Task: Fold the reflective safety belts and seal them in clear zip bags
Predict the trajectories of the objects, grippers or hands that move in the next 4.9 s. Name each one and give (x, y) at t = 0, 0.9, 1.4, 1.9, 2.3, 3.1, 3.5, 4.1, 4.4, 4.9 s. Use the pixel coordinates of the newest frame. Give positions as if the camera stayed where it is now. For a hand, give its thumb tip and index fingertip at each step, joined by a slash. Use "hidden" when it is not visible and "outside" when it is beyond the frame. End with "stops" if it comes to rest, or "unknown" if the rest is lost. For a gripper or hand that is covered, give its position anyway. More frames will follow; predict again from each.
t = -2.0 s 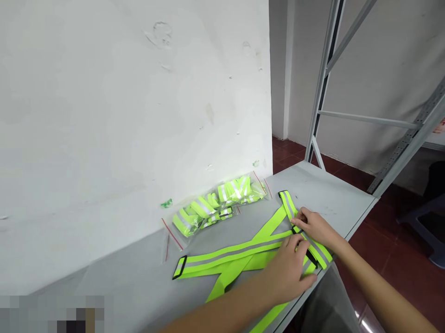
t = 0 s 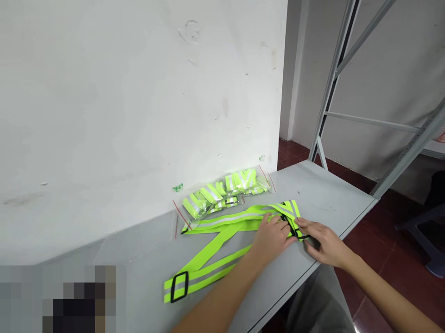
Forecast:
neon yellow reflective safety belt: (235, 235) (235, 238) (264, 245) (255, 241) (242, 239) (246, 237) (252, 240) (249, 246) (246, 244) (244, 245)
left hand: (296, 237)/(294, 228) (290, 255)/(287, 224) (260, 262)/(268, 237) (216, 271)/(234, 253) (205, 257)/(213, 231) (189, 260)/(198, 241) (194, 272)/(201, 261) (179, 255)/(185, 254) (172, 248)/(176, 253) (177, 252)/(172, 267)
right hand: (309, 242)/(297, 234) (299, 240)/(285, 233) (301, 237)/(299, 231) unknown

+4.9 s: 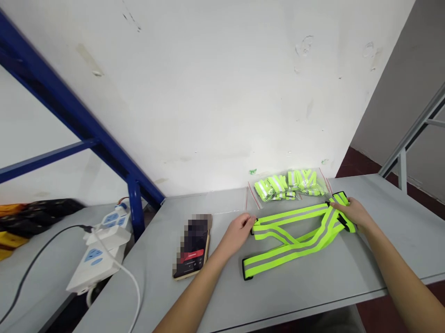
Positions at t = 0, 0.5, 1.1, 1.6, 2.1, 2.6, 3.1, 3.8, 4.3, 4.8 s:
neon yellow reflective safety belt: (299, 233) (295, 233) (292, 240) (287, 237) (286, 240) (279, 244) (276, 244) (275, 249) (262, 238) (263, 231)
left hand: (256, 216)/(250, 225) (332, 246)/(321, 206) (288, 216)/(295, 217) (294, 295)/(288, 250) (295, 281)/(291, 257) (278, 246)/(277, 249) (278, 246)/(274, 262) (282, 234)/(290, 236) (254, 216)/(267, 222) (260, 235)/(268, 224)
right hand: (331, 203)/(338, 203) (334, 206)/(345, 208) (296, 269)/(291, 266) (275, 280)/(280, 260) (302, 277)/(298, 258) (286, 263)/(289, 239) (298, 252)/(287, 252) (275, 270)/(275, 259) (254, 247)/(267, 230) (262, 254)/(267, 241)

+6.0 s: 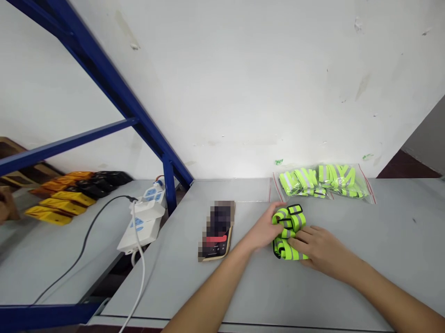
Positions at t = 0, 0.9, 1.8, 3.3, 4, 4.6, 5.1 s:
neon yellow reflective safety belt: (289, 232) (290, 245) (295, 243) (311, 215) (308, 215) (307, 226) (304, 224)
left hand: (283, 232)/(289, 206) (276, 245)/(287, 233) (284, 225)/(282, 222) (306, 269)/(302, 215) (288, 223)/(286, 221) (276, 218)/(275, 216) (277, 213)/(277, 204)
right hand: (301, 256)/(289, 246) (307, 264)/(297, 260) (310, 252)/(298, 245) (324, 216)/(323, 212) (314, 219)/(313, 211) (309, 226)/(300, 207) (309, 225)/(304, 213)

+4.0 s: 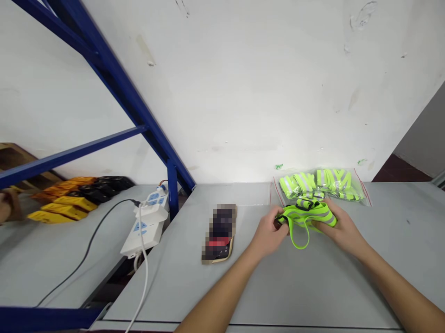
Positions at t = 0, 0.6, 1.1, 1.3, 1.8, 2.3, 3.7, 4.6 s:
neon yellow reflective safety belt: (307, 216) (306, 226) (304, 224) (304, 214) (295, 227) (306, 208) (294, 244) (285, 240)
left hand: (289, 224)/(286, 222) (277, 219)/(276, 217) (278, 215)/(278, 206) (270, 212)/(268, 213) (286, 210)/(295, 216) (301, 224)/(312, 252) (294, 254)/(303, 239) (289, 227)/(290, 220)
right hand: (313, 219)/(312, 212) (309, 226)/(300, 209) (309, 225)/(303, 214) (313, 219)/(313, 218) (314, 235)/(298, 230) (319, 217)/(316, 214) (294, 245)/(295, 230) (293, 243)/(282, 219)

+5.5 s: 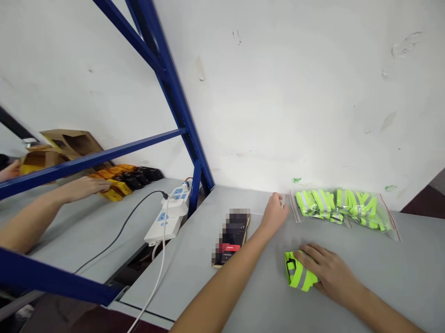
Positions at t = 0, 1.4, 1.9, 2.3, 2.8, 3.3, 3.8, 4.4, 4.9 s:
neon yellow reflective safety belt: (301, 271) (321, 262) (322, 255) (318, 257) (312, 250) (307, 256) (304, 250) (298, 241) (303, 243)
clear zip bag: (267, 203) (289, 239) (287, 232) (289, 228) (291, 229) (289, 233) (293, 235) (297, 241) (305, 249)
left hand: (286, 209)/(285, 202) (310, 249)/(309, 258) (316, 256)/(317, 263) (311, 251)/(311, 255) (321, 260)/(320, 266) (315, 253)/(318, 260) (325, 276)/(321, 266) (311, 257)/(315, 257) (309, 260)/(309, 248)
right hand: (322, 275)/(296, 257) (343, 270)/(319, 250) (332, 259)/(322, 248) (319, 275)/(314, 240) (325, 275)/(319, 257) (324, 276)/(315, 262) (323, 266)/(328, 267) (327, 263)/(327, 273) (338, 255)/(336, 258)

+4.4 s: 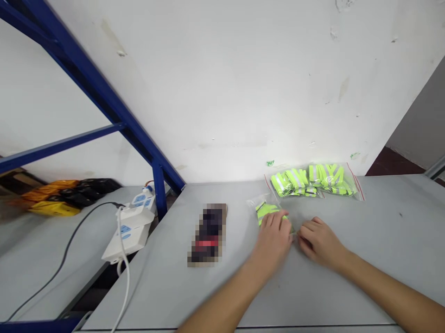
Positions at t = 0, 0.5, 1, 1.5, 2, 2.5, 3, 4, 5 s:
neon yellow reflective safety belt: (274, 222) (277, 223) (293, 235) (290, 251) (286, 236) (287, 239) (290, 241) (290, 239) (290, 244)
clear zip bag: (273, 222) (278, 228) (295, 234) (286, 249) (284, 232) (286, 234) (288, 237) (290, 235) (290, 240)
left hand: (287, 233)/(290, 232) (284, 237)/(283, 226) (308, 247)/(294, 219) (282, 211)/(281, 207) (266, 204)/(281, 205) (260, 204)/(279, 203) (263, 210)/(279, 200) (277, 214)/(282, 210) (290, 230)/(290, 228)
right hand: (301, 235)/(302, 244) (312, 226)/(310, 229) (311, 215)/(313, 224) (309, 222)/(313, 225) (302, 204)/(300, 198) (307, 206)/(308, 211) (305, 212)/(306, 218) (293, 219)/(294, 216) (299, 226)/(299, 231)

